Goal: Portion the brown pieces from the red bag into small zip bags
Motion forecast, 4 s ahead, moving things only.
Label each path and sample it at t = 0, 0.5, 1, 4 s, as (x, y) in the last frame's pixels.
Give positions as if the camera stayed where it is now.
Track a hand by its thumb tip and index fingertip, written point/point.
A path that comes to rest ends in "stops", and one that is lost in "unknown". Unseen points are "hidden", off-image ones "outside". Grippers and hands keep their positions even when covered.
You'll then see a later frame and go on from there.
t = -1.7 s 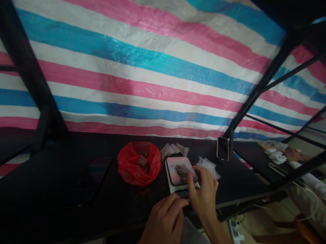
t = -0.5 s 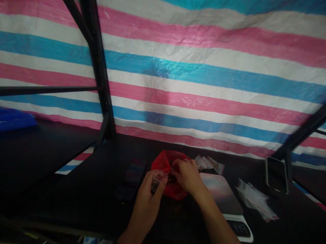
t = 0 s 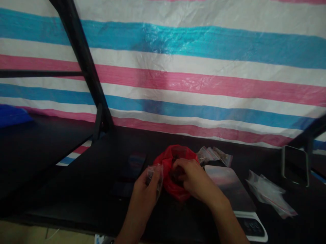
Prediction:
small clear zip bag of brown pieces: (155, 178) (155, 174) (165, 175) (226, 179)
left hand: (162, 165)/(162, 174) (163, 168)/(159, 166) (166, 178)/(164, 162) unknown
right hand: (187, 179)/(172, 175) (182, 169)/(174, 160) (178, 174)/(157, 172) (225, 178)/(223, 171)

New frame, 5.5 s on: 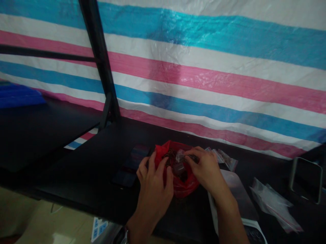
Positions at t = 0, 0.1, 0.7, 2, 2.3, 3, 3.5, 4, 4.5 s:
small clear zip bag of brown pieces: (180, 164) (179, 162) (229, 188) (228, 187) (228, 186) (229, 187) (229, 187) (229, 187) (235, 179)
left hand: (165, 167)/(167, 158) (165, 167)/(167, 158) (180, 169)/(184, 163) unknown
right hand: (186, 155)/(181, 155) (186, 155)/(181, 155) (239, 183)/(233, 182) (243, 190)/(238, 177) (240, 190)/(235, 177) (254, 213)/(241, 176) (262, 232)/(247, 178) (262, 224)/(246, 175) (239, 183)/(236, 178)

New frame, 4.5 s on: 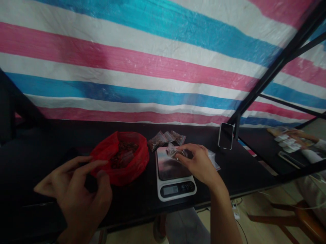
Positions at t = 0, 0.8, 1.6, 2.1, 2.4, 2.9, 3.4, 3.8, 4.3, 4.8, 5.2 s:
small clear zip bag of brown pieces: (176, 152) (172, 159) (172, 159) (172, 159) (171, 157) (168, 155) (144, 153) (120, 149) (171, 145) (127, 139) (80, 137)
right hand: (177, 154)/(175, 151) (179, 152)/(176, 148) (194, 139)/(190, 139) (179, 149)/(176, 145) (170, 160)/(170, 148) (172, 156)/(169, 150) (150, 153)/(146, 143) (184, 137)/(182, 134) (198, 141)/(195, 139) (189, 185)/(189, 181) (187, 186)/(186, 179)

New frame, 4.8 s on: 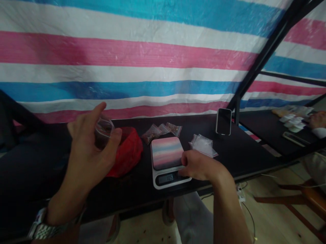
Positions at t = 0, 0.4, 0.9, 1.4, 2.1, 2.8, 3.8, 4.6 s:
small clear zip bag of brown pieces: (104, 132) (50, 134) outside outside (0, 147) (49, 149) (89, 140) (168, 148)
left hand: (120, 130)/(113, 97) (80, 132)/(55, 93) (42, 138)/(1, 86) (29, 136)/outside (57, 137)/(33, 83) (67, 134)/(40, 86) (114, 148)/(84, 100) (164, 153)/(178, 134)
right hand: (184, 173)/(184, 169) (183, 174)/(181, 167) (185, 179)/(180, 174) (188, 186)/(180, 171) (190, 180)/(184, 171) (192, 178)/(185, 170) (195, 180)/(188, 169) (195, 176)/(189, 170)

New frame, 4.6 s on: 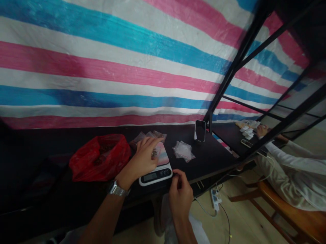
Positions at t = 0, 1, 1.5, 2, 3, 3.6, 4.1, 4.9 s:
small clear zip bag of brown pieces: (155, 152) (144, 154) (145, 153) (142, 142) (91, 151) (83, 150) (78, 151) (149, 156)
left hand: (152, 157)/(164, 140) (94, 191)/(106, 193) (143, 157)/(147, 149) (140, 146)/(143, 138) (86, 151)/(92, 145) (77, 151)/(85, 145) (70, 144)/(95, 141) (116, 152)/(126, 153)
right hand: (177, 174)/(172, 171) (198, 177)/(197, 173) (186, 178)/(183, 175) (171, 178)/(169, 176) (160, 177)/(160, 175) (162, 177)/(163, 175) (150, 173)/(149, 170) (159, 141)/(159, 144)

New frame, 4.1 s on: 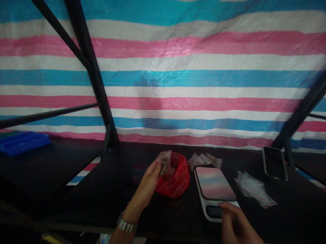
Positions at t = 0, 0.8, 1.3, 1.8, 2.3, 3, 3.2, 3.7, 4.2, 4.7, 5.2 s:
small clear zip bag of brown pieces: (165, 164) (214, 180) (215, 180) (215, 180) (193, 176) (168, 173) (167, 171) (171, 169) (183, 168) (189, 168) (189, 167)
left hand: (162, 158)/(167, 156) (187, 170)/(194, 173) (186, 182)/(196, 185) unknown
right hand: (222, 203)/(217, 199) (221, 165)/(219, 168) (231, 161)/(227, 162) (223, 166)/(219, 164) (199, 163)/(199, 159) (172, 163)/(175, 155) (170, 162)/(174, 153) (174, 161)/(178, 153) (184, 161)/(189, 154) (189, 161)/(193, 152) (188, 161)/(194, 154)

